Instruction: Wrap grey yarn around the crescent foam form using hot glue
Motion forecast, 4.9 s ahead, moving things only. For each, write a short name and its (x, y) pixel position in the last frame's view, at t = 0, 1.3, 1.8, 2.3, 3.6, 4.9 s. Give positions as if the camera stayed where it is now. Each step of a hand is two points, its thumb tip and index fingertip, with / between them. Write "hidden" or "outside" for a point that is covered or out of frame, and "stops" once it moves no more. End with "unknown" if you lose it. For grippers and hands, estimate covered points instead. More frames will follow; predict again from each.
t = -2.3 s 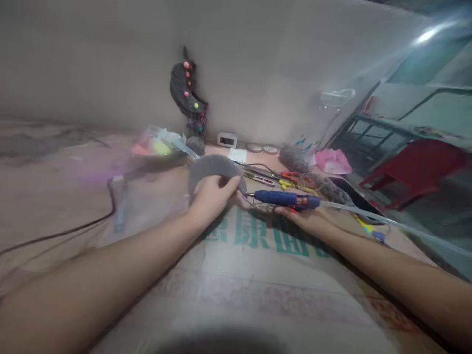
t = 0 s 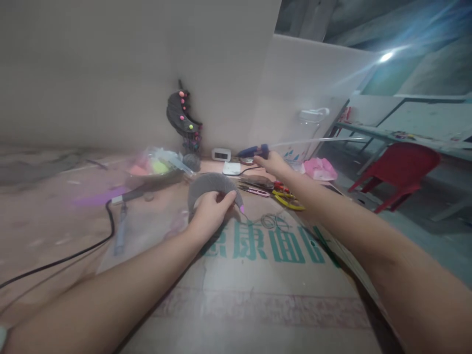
blue hot glue gun: (255, 151) (252, 163) stops
loose grey yarn strand: (271, 221) (251, 212) stops
right hand: (254, 158)/(257, 162) (252, 210)/(246, 214) (256, 209)/(256, 203) (255, 212)/(254, 214) (254, 209)/(251, 212) (251, 212)/(250, 216)

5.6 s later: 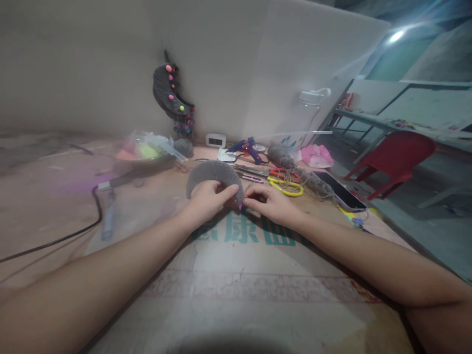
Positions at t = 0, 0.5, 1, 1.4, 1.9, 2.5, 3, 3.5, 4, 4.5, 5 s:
grey yarn-wrapped crescent foam form: (212, 171) (210, 170) (210, 170) (210, 170) (209, 169) (225, 170) (246, 172) (226, 163) (224, 162) (231, 165) (224, 164)
loose grey yarn strand: (245, 201) (250, 187) (250, 190) (247, 194) (245, 199) (246, 199) (245, 196) (240, 204) (245, 196) (240, 200) (250, 192)
left hand: (239, 186)/(232, 202) (237, 184)/(233, 200) (237, 184)/(232, 201) (236, 184)/(233, 200) (235, 181)/(231, 197) (242, 191)/(234, 200) (244, 190)/(236, 198) (235, 179)/(227, 184) (237, 180)/(231, 180) (243, 187)/(239, 183) (237, 182)/(233, 181)
right hand: (244, 201)/(245, 205) (254, 184)/(248, 182) (252, 183)/(253, 191) (250, 190)/(248, 188) (243, 199)/(243, 201) (246, 196)/(247, 197) (249, 195)/(243, 194) (241, 204)/(241, 205) (245, 195)/(246, 195) (241, 199)/(242, 200) (255, 182)/(248, 184)

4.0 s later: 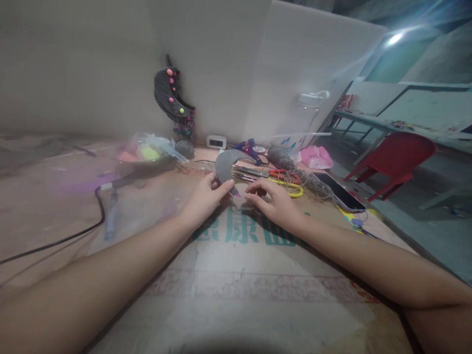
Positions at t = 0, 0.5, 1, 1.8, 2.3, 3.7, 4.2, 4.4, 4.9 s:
loose grey yarn strand: (246, 197) (241, 201) (250, 193) (245, 196) (260, 196) (251, 193) (255, 192) (252, 195) (248, 193)
right hand: (245, 196)/(246, 196) (241, 199)/(243, 201) (256, 183)/(248, 185) (246, 196)/(245, 198) (266, 171)/(267, 185) (257, 186)/(250, 188) (257, 182)/(260, 192) (252, 185)/(253, 197) (249, 191)/(247, 193)

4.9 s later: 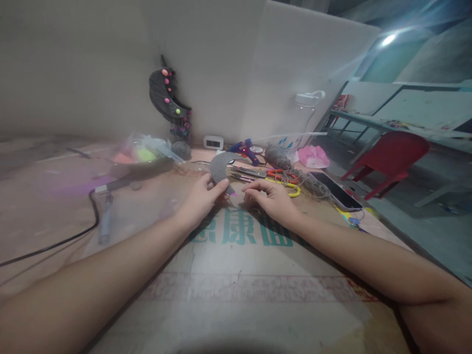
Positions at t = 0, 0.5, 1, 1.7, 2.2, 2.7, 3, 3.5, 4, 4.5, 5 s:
loose grey yarn strand: (245, 194) (246, 193) (249, 193) (247, 195) (245, 196) (242, 195) (243, 196) (245, 193) (244, 196) (247, 197) (250, 206)
right hand: (246, 191)/(244, 193) (250, 191)/(247, 189) (253, 192)/(251, 191) (250, 190)/(245, 185) (246, 195)/(242, 185) (247, 193)/(244, 184) (247, 194)/(243, 185) (249, 191)/(243, 188) (245, 195)/(244, 189) (251, 188)/(247, 196) (261, 156)/(260, 156)

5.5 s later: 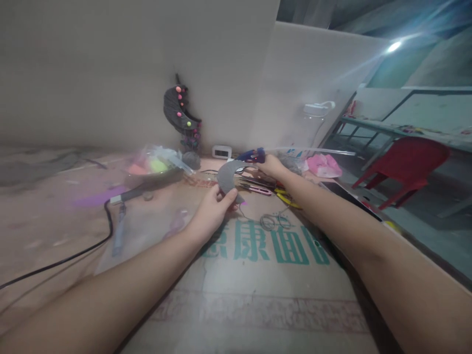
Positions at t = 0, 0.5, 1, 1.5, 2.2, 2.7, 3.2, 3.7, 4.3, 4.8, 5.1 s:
blue hot glue gun: (253, 156) (286, 157) (285, 207) (282, 210) (281, 208) (283, 207) (285, 203) (298, 159) (253, 156) stops
right hand: (251, 166)/(255, 163) (276, 170)/(276, 171) (274, 213)/(275, 214) (270, 214)/(277, 214) (269, 214)/(274, 213) (271, 211)/(277, 212) (275, 206)/(276, 208) (288, 167)/(281, 177) (253, 162)/(255, 162) (261, 181)/(261, 177) (242, 228)/(244, 223)

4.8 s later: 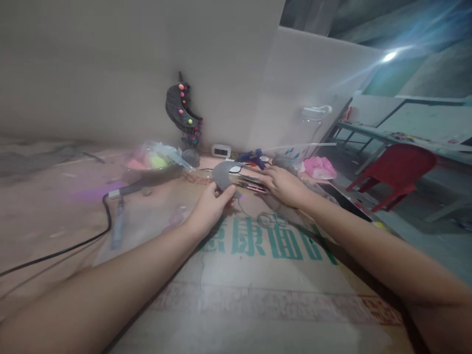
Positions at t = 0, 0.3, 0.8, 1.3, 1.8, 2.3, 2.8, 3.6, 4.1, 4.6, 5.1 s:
grey yarn-wrapped crescent foam form: (221, 174) (219, 175) (229, 183) (234, 186) (232, 183) (232, 181) (231, 181) (234, 184) (236, 186) stops
loose grey yarn strand: (268, 219) (268, 219) (246, 212) (255, 202) (259, 199) (257, 192) (248, 213) (255, 206) stops
left hand: (240, 186)/(233, 189) (240, 186)/(232, 191) (243, 195)/(233, 179) (250, 213)/(244, 199) (251, 209)/(243, 198) (243, 197)/(240, 195) (243, 197)/(240, 194) (250, 211)/(244, 200) (253, 214)/(247, 205) (252, 210)/(248, 203) (253, 209)/(247, 199)
right hand: (259, 180)/(259, 177) (240, 224)/(242, 219) (248, 215)/(246, 220) (258, 198)/(253, 208) (262, 196)/(259, 202) (261, 193)/(257, 186) (248, 219)/(250, 201) (256, 203)/(256, 208) stops

